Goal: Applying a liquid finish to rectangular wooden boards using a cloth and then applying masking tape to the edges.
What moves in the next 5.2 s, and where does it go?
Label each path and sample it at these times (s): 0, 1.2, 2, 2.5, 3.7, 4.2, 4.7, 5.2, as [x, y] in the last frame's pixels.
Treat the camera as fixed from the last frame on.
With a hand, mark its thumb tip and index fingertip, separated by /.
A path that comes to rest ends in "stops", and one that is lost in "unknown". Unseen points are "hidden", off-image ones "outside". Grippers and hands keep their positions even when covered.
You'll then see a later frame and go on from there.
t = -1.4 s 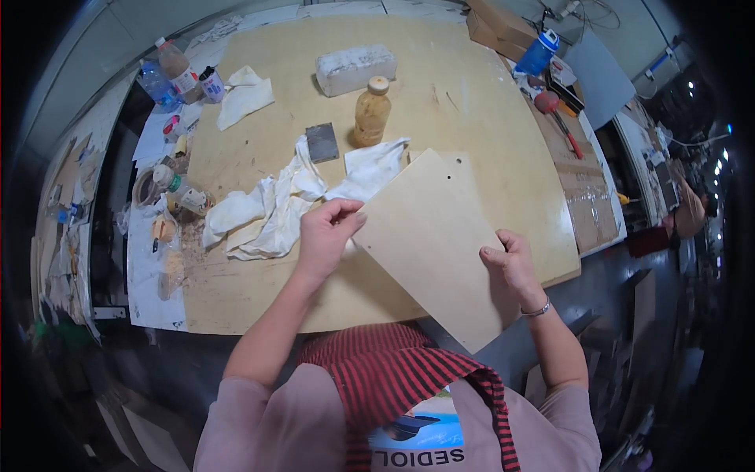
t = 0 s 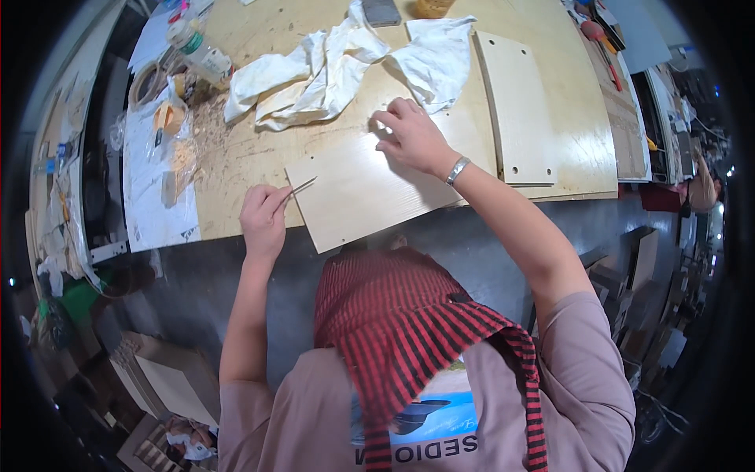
pale wooden board with corner holes: [372, 183] [395, 165] [421, 190] [491, 124] [358, 137] [364, 150] stops
dark flat metal blade: [301, 188] [255, 164] stops
putty knife coated in orange filler: [162, 127] [162, 127] [162, 127] [162, 127] [160, 118] [205, 134] [210, 133] [212, 131]
left hand: [279, 195]/[283, 186] [330, 195]/[334, 166] [345, 193]/[336, 164] [413, 190]/[400, 152] [160, 138]/[160, 137] [189, 159]/[185, 162] stops
right hand: [382, 145]/[384, 129] [388, 239]/[379, 198] [408, 234]/[401, 222] [531, 150]/[513, 136] [415, 108]/[427, 146] [425, 130]/[435, 170] stops

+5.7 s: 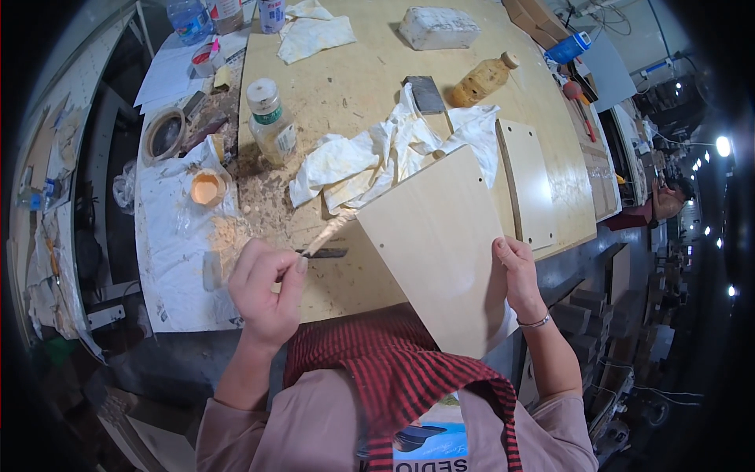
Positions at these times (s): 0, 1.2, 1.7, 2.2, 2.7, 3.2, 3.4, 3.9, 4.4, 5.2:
pale wooden board with corner holes: [441, 248] [498, 251] [501, 256] [543, 225] [554, 224] [544, 218] [544, 205] [560, 204] [542, 201] [563, 213]
putty knife coated in orange filler: [326, 236] [207, 195] stops
long stained off-white rag: [354, 163] [370, 157] [465, 119] [474, 221] [446, 191] [440, 215] [500, 237] [448, 205] [434, 192] [434, 192]
left hand: [297, 259]/[294, 262] [370, 184]/[374, 150] [462, 163]/[490, 157] [448, 207]/[465, 210] [445, 206]/[461, 211] [426, 234]/[453, 225] [480, 281]/[502, 278] [435, 245]/[455, 242] [498, 274]/[491, 263] [486, 283]/[485, 278]
right hand: [497, 236]/[500, 261] [539, 244]/[538, 266] [541, 247]/[536, 270] [576, 232]/[561, 228] [592, 240]/[579, 225] [577, 240]/[567, 227] [573, 234]/[560, 220] [593, 237]/[582, 220] [587, 232]/[572, 213] [605, 240]/[598, 224]

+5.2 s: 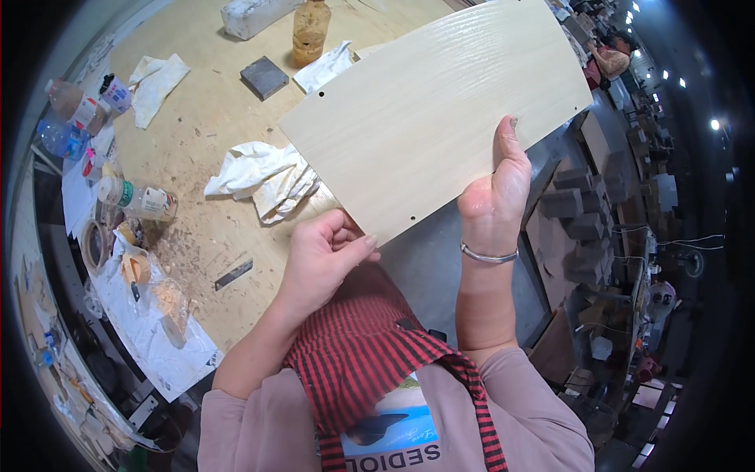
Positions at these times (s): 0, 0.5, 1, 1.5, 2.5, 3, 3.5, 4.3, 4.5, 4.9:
pale wooden board with corner holes: [431, 112] [425, 125] [394, 154] [446, 144] [379, 174] [421, 202] [393, 188] [419, 140] [392, 146] [400, 143]
long stained off-white rag: [265, 177] [265, 177] [265, 177] [255, 168] [265, 58] [342, 81] [310, 87] [303, 188] [370, 201] [380, 209]
left hand: [370, 238]/[372, 231] [368, 245]/[373, 240] [373, 241]/[378, 246] [280, 166]/[276, 139] [244, 50]/[240, 17] [371, 90]/[378, 65] [319, 84]/[316, 76] [305, 217]/[319, 200] [379, 207]/[402, 178] [370, 197]/[388, 159]
right hand: [513, 116]/[500, 102] [505, 120]/[492, 106] [459, 131]/[441, 126] [498, 141]/[488, 129] [430, 157]/[413, 154] [384, 170]/[323, 174] [406, 164]/[364, 163] [452, 163]/[441, 139] [431, 167]/[414, 147] [437, 153]/[418, 135]

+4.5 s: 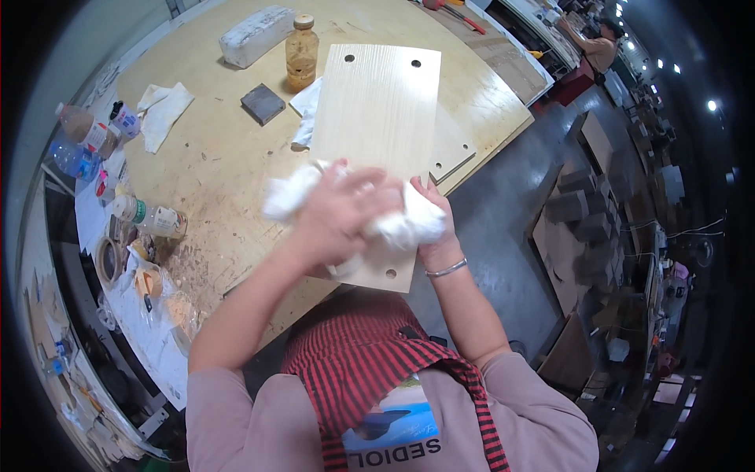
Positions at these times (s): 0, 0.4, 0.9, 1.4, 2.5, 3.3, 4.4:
pale wooden board with corner holes: [375, 159] [384, 156] [407, 147] [387, 190] [342, 199] [376, 143] [383, 157]
long stained off-white rag: [354, 210] [361, 218] [346, 168] [263, 119] [243, 151] stops
left hand: [366, 216]/[383, 187] [357, 208]/[369, 171] [367, 201]/[386, 161] [243, 89]/[242, 74] [310, 239]/[314, 201] [267, 187]/[295, 188] [356, 245]/[367, 243]
right hand: [413, 175]/[397, 158] [418, 162]/[401, 147] [425, 190]/[423, 155] [426, 254]/[411, 208] [394, 118]/[408, 80] [412, 152]/[392, 143] [437, 161]/[413, 151]

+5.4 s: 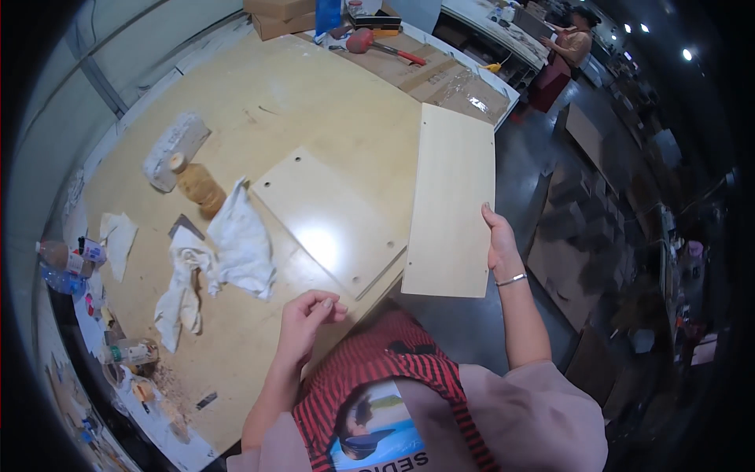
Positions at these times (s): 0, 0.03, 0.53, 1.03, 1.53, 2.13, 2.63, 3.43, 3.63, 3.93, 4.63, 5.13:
pale wooden board with corner holes: [452, 201] [454, 194] [415, 146] [398, 119] [385, 114] [381, 101] [419, 113] [403, 163] [402, 202] [401, 210] [430, 145] [419, 157]
folded white cloth: [242, 242] [242, 242] [242, 242] [242, 242] [242, 242] [242, 242] [242, 242] [347, 208] [330, 180] [305, 209] [278, 256] [277, 278]
left hand: [327, 304]/[335, 302] [339, 293]/[346, 291] [399, 191]/[396, 187] [359, 138]/[373, 149] [336, 123]/[347, 129] [330, 111]/[338, 115] [395, 171]/[412, 183] [362, 230]/[357, 210] [336, 170]/[330, 151] [302, 204]/[294, 189] [243, 253]/[242, 236] [238, 282]/[247, 260]
right hand: [481, 210]/[462, 211] [484, 201]/[466, 203] [450, 151]/[434, 153] [411, 81]/[392, 90] [410, 77]/[387, 85] [418, 86]/[403, 97] [450, 46]/[422, 78] [357, 96]/[371, 128] [332, 150]/[350, 171] [331, 167]/[349, 179] [376, 173]/[395, 175] [385, 197]/[398, 195]

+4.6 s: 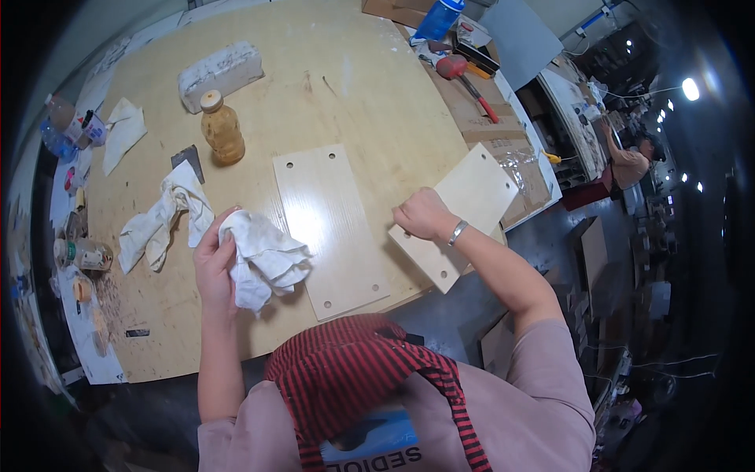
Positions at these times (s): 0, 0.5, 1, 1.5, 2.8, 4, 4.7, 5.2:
pale wooden board with corner holes: [462, 215] [445, 215] stops
folded white cloth: [264, 257] [253, 271] [268, 266] [269, 262] [218, 241] [244, 243] [256, 238] [256, 241]
amber plastic bottle with white cap: [222, 129] [222, 129] [222, 129] [222, 129] [233, 146] [217, 164] stops
left hand: [231, 233]/[237, 214] [213, 253]/[232, 235] [224, 245]/[243, 229] [262, 274]/[263, 255] [194, 236]/[201, 217] [226, 240]/[236, 223] [238, 232]/[248, 220] [238, 234]/[249, 223]
right hand: [397, 211]/[413, 221] [393, 233]/[405, 237] [306, 233]/[301, 212] [264, 213]/[269, 214] [236, 151]/[221, 147] [242, 185]/[238, 143] [297, 166]/[280, 157] [296, 163]/[280, 156]

